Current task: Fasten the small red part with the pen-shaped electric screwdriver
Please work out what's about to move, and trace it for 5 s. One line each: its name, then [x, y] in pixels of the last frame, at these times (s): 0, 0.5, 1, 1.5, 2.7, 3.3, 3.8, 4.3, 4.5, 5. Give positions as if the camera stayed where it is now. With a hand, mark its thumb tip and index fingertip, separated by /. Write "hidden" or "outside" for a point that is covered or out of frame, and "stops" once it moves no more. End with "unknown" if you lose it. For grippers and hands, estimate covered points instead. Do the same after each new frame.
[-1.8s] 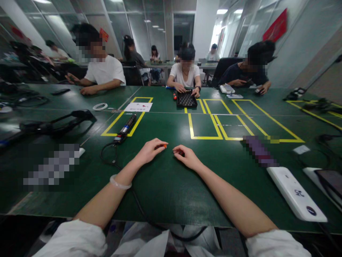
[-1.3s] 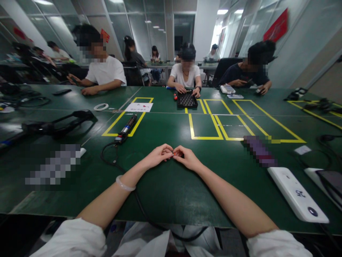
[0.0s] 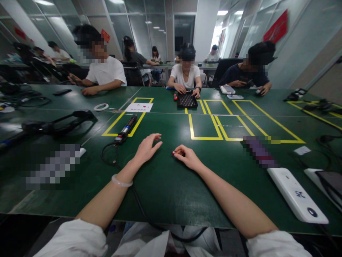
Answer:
black and blue electric screwdriver: [127, 128] [127, 128] [126, 128] [126, 128] [129, 131] [161, 138] [172, 141] stops
left hand: [161, 142]/[161, 136] [132, 138]/[128, 131] [127, 132]/[124, 130] [129, 132]/[125, 129] [130, 139]/[128, 131] [164, 151]/[165, 143] [175, 157]/[176, 147] [174, 157]/[172, 143] stops

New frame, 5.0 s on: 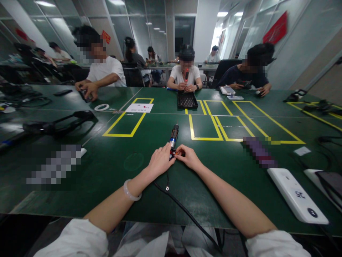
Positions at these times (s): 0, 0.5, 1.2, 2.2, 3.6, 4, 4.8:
black and blue electric screwdriver: [173, 141] [173, 141] [173, 140] [123, 129] stops
left hand: [174, 157]/[172, 143] [175, 158]/[173, 143] [174, 154]/[172, 143] [124, 137]/[121, 130] [176, 154]/[178, 147] [175, 153]/[174, 149] [176, 153]/[178, 149]

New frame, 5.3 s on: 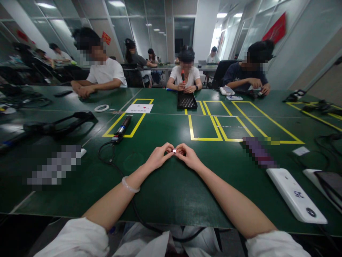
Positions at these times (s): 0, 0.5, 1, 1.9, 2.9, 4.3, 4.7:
black and blue electric screwdriver: [121, 131] [121, 131] [121, 131] [140, 133] [173, 143] [137, 134] [125, 130]
left hand: [175, 153]/[175, 151] [175, 154]/[174, 152] [140, 136]/[138, 129] [144, 143]/[139, 137] [173, 159]/[173, 146] [138, 142]/[135, 133] [126, 137]/[123, 130]

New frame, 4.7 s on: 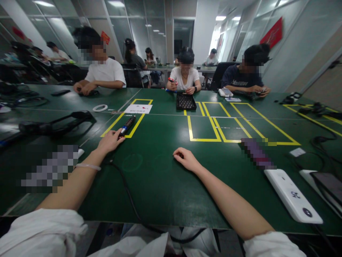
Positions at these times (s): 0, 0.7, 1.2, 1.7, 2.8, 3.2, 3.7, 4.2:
left hand: [125, 138]/[122, 130] [125, 133]/[122, 134] [173, 155]/[177, 146] [173, 155]/[175, 149] [171, 152]/[173, 154] [135, 134]/[129, 126] [126, 140]/[119, 134] [128, 139]/[123, 134]

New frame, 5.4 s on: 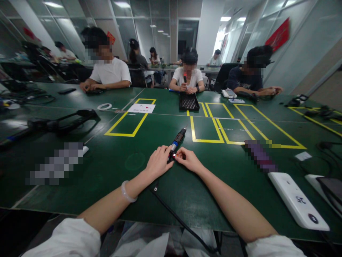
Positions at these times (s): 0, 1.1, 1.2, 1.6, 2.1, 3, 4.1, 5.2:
black and blue electric screwdriver: [175, 144] [176, 144] [177, 144] [176, 144] [160, 136] [126, 130] stops
left hand: [172, 161]/[173, 147] [172, 161]/[174, 147] [172, 161]/[174, 147] [173, 158]/[173, 146] [159, 146]/[157, 136] [126, 139]/[123, 134] [175, 158]/[175, 154] [174, 158]/[175, 156]

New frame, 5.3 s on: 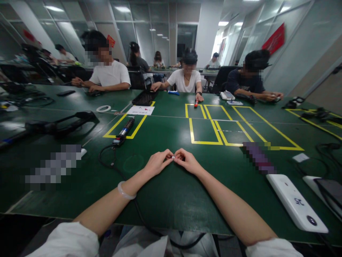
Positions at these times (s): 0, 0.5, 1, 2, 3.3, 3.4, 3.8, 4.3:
black and blue electric screwdriver: [124, 132] [124, 132] [124, 133] [149, 137] [173, 144] [173, 144] [163, 139] [131, 132]
left hand: [173, 160]/[173, 158] [172, 159]/[171, 159] [126, 139]/[118, 132] [152, 150]/[148, 141] [173, 159]/[172, 148] [173, 158]/[172, 147] [163, 151]/[162, 140] [132, 140]/[128, 133]

